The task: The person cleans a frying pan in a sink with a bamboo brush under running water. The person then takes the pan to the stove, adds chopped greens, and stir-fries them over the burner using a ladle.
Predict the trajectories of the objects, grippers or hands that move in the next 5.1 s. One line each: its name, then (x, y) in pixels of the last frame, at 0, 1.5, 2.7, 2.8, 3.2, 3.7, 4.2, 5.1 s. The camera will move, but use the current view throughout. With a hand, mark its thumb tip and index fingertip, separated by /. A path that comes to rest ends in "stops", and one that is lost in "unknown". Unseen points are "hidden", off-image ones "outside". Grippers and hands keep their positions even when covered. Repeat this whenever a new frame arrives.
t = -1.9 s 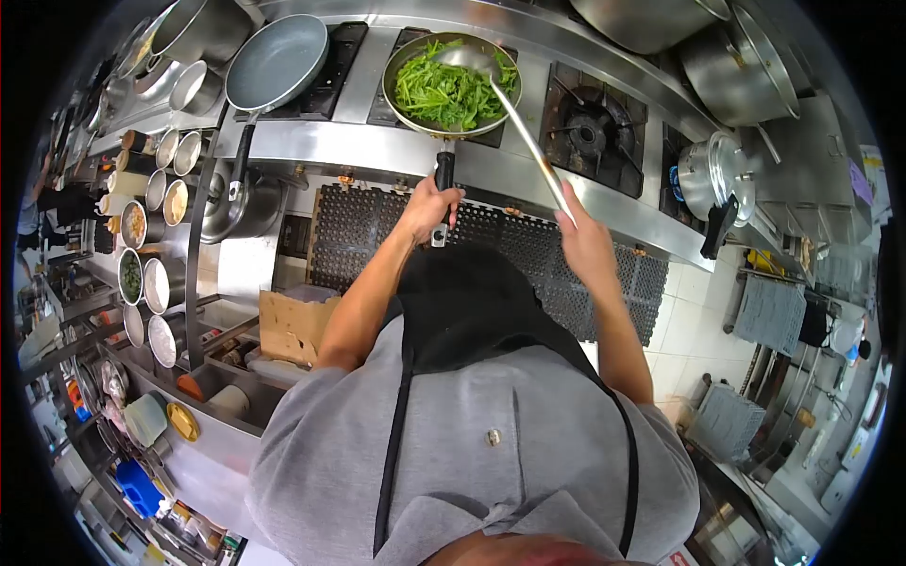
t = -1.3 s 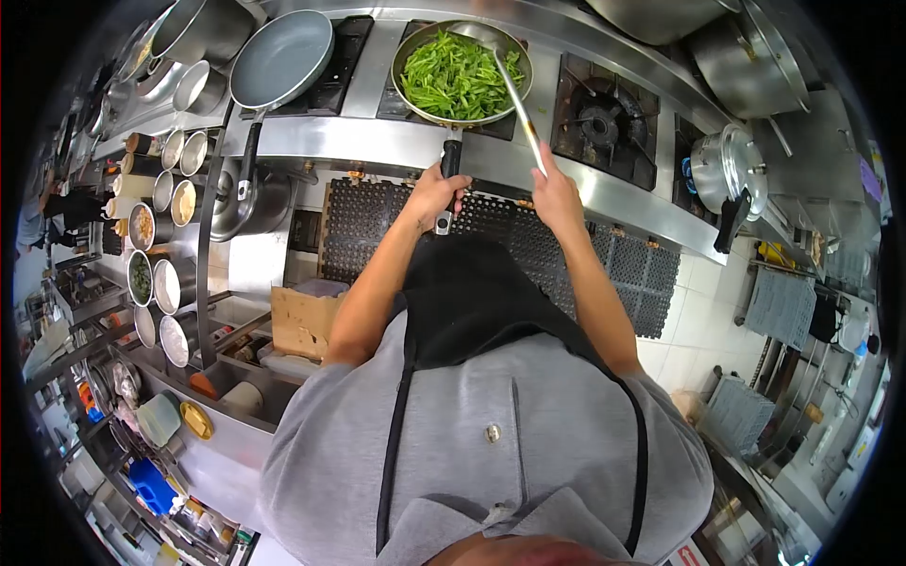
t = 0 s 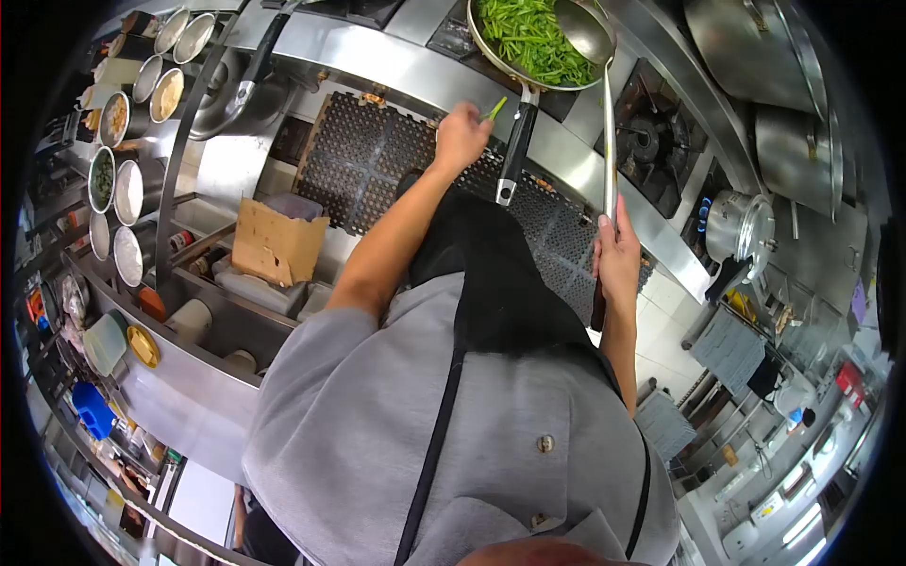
black-handled metal frying pan: (542, 38) (554, 33) (554, 52) (541, 79) (567, 42) (563, 51) (548, 46) (550, 43)
long-handled steel ladle: (610, 127) (605, 103) (629, 137) (626, 163) (641, 116) (616, 137) (594, 137) (609, 123)
chopped greens: (528, 38) (543, 38) (543, 62) (547, 67) outside (587, 15) (535, 54) (549, 43)
left hand: (489, 122)/(476, 118) (524, 141)/(512, 140) (509, 189)/(499, 203) (513, 199)/(500, 216) (529, 175)/(523, 168) (521, 180)/(519, 164) (522, 167)/(517, 166) (496, 153)/(485, 155)
right hand: (600, 218)/(614, 194) (616, 181)/(628, 151) (646, 244)/(654, 210) (657, 255)/(661, 219) (652, 224)/(667, 189) (625, 247)/(641, 215) (597, 230)/(611, 202) (630, 193)/(631, 164)

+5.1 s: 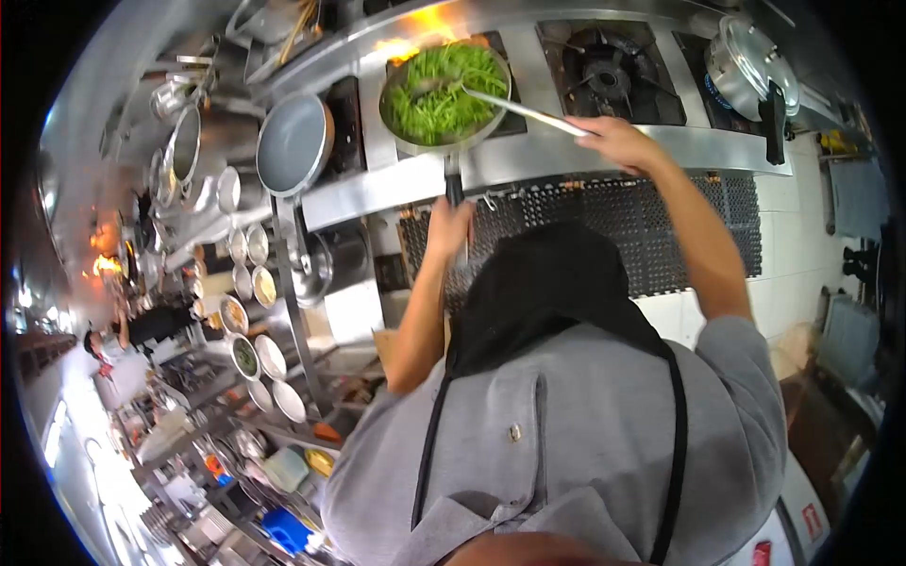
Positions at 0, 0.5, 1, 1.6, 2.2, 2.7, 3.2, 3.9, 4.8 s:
black-handled metal frying pan: (446, 96) (453, 95) (438, 107) (429, 112) (426, 100) (430, 99) (430, 95) (423, 105) (441, 98)
long-handled steel ladle: (520, 110) (503, 102) (499, 96) (496, 119) (481, 123) (480, 94) (514, 116) (515, 106) (504, 127)
chopped greens: (447, 96) (457, 90) (437, 119) (434, 124) (422, 105) (429, 107) (429, 108) (420, 96) (443, 100)
left hand: (473, 201)/(468, 207) (475, 203)/(470, 207) (472, 201)/(464, 211) (473, 195)/(467, 203) (469, 177)/(465, 182) (469, 179)/(464, 186) (473, 176)/(467, 178) (484, 206)/(477, 213) (490, 190)/(485, 191)
right hand: (586, 142)/(571, 119) (587, 117)/(568, 98) (568, 137)/(558, 114) (556, 159)/(549, 131) (543, 164)/(538, 138) (540, 131)/(534, 107) (564, 176)/(565, 150) (601, 134)/(581, 107) (576, 182)/(568, 153)

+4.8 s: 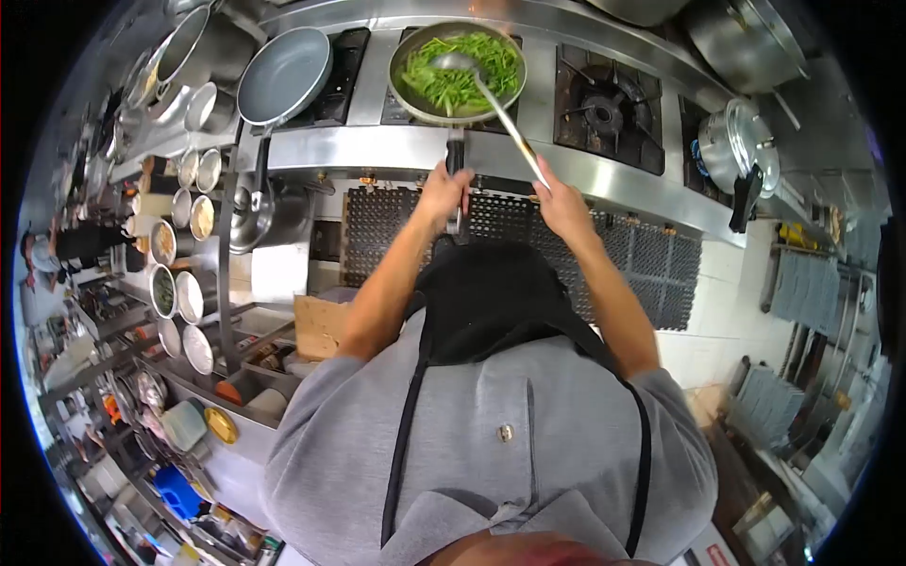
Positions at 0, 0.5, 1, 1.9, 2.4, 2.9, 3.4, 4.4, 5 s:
black-handled metal frying pan: (457, 74) (473, 71) (470, 81) (455, 106) (448, 86) (447, 63) (461, 62) (460, 70) (462, 71)
long-handled steel ladle: (505, 120) (513, 98) (537, 91) (531, 125) (520, 104) (497, 100) (499, 103) (524, 105) (508, 107)
chopped greens: (457, 76) (469, 80) (468, 94) (452, 118) (448, 85) (439, 70) (451, 66) (459, 85) (470, 70)
left hand: (470, 175)/(464, 175) (448, 188)/(440, 192) (451, 191)/(449, 198) (443, 220)/(435, 224) (459, 202)/(453, 199) (453, 154)/(445, 159) (386, 54)/(386, 50) (475, 179)/(473, 186) (458, 207)/(451, 230)
right hand: (555, 191)/(556, 164) (561, 153)/(556, 131) (589, 140)/(581, 119) (584, 178)/(581, 154) (594, 154)/(585, 129) (546, 165)/(549, 141) (527, 165)/(540, 149) (579, 169)/(577, 146) (572, 161)/(568, 138)

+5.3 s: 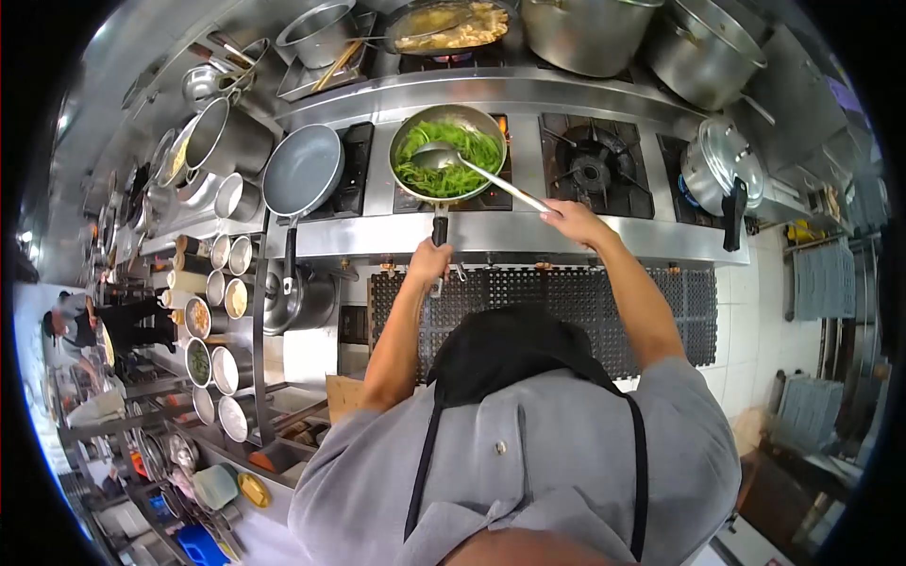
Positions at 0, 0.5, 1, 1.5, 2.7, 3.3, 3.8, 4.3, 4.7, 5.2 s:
black-handled metal frying pan: (447, 154) (452, 156) (458, 170) (453, 182) (458, 176) (439, 181) (439, 157) (446, 173) (444, 186) (443, 199)
long-handled steel ladle: (495, 181) (502, 170) (510, 168) (525, 172) (505, 172) (496, 183) (511, 188) (495, 203) (521, 199) (525, 211)
chopped greens: (447, 161) (450, 167) (456, 186) (454, 190) (461, 188) (430, 170) (430, 163) (448, 171) (445, 201) (441, 194)
left hand: (450, 262)/(444, 278) (438, 262)/(431, 276) (438, 276)/(433, 286) (430, 271)/(427, 273) (458, 278)/(451, 288) (468, 289)/(461, 284) (459, 255)/(452, 250) (464, 270)/(461, 267) (457, 282)/(454, 278) (450, 281)/(445, 283)
right hand: (549, 230)/(546, 215) (559, 206)/(563, 213) (566, 203)/(574, 211) (573, 190)/(580, 194) (561, 201)/(565, 203) (564, 222)/(558, 198) (558, 241)/(556, 212) (551, 253)/(549, 233) (564, 231)/(562, 215) (572, 239)/(567, 220)

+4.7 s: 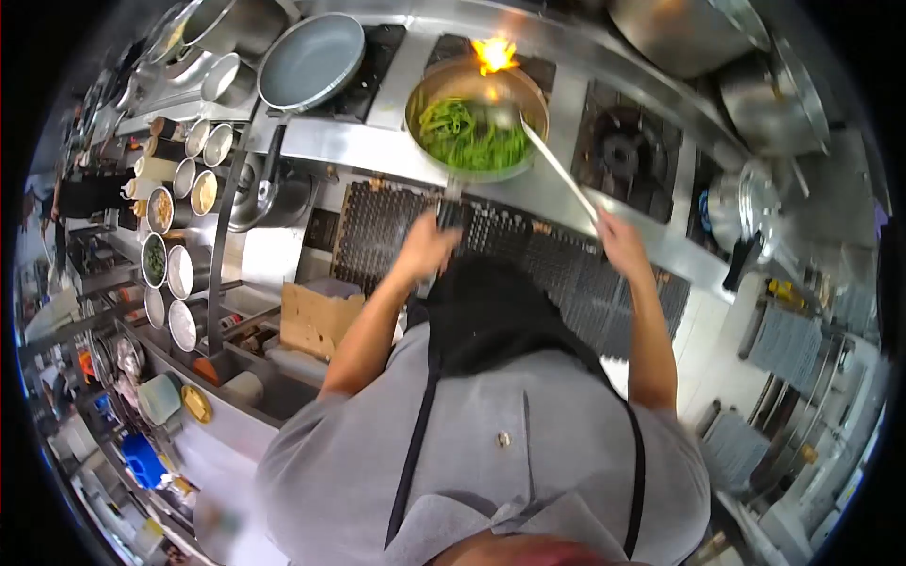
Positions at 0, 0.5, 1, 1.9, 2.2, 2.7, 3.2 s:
black-handled metal frying pan: (476, 120) (472, 135) (490, 119) (478, 106) (477, 94) (468, 128) (474, 106)
long-handled steel ladle: (553, 163) (556, 177) (538, 154) (540, 131) (544, 148) (542, 184) (529, 154)
chopped greens: (471, 137) (470, 129) (489, 122) (470, 84) (468, 94) (467, 124) (472, 102)
left hand: (460, 230)/(457, 225) (453, 228)/(446, 227) (453, 233)/(444, 239) (464, 232)/(454, 221) (478, 215)/(463, 202) (467, 232)/(456, 222) (447, 208)/(439, 196)
right hand: (588, 213)/(590, 194) (594, 225)/(594, 202) (585, 217)/(585, 192) (600, 201)/(599, 178) (603, 220)/(600, 190) (573, 237)/(578, 210) (582, 213)/(583, 193)

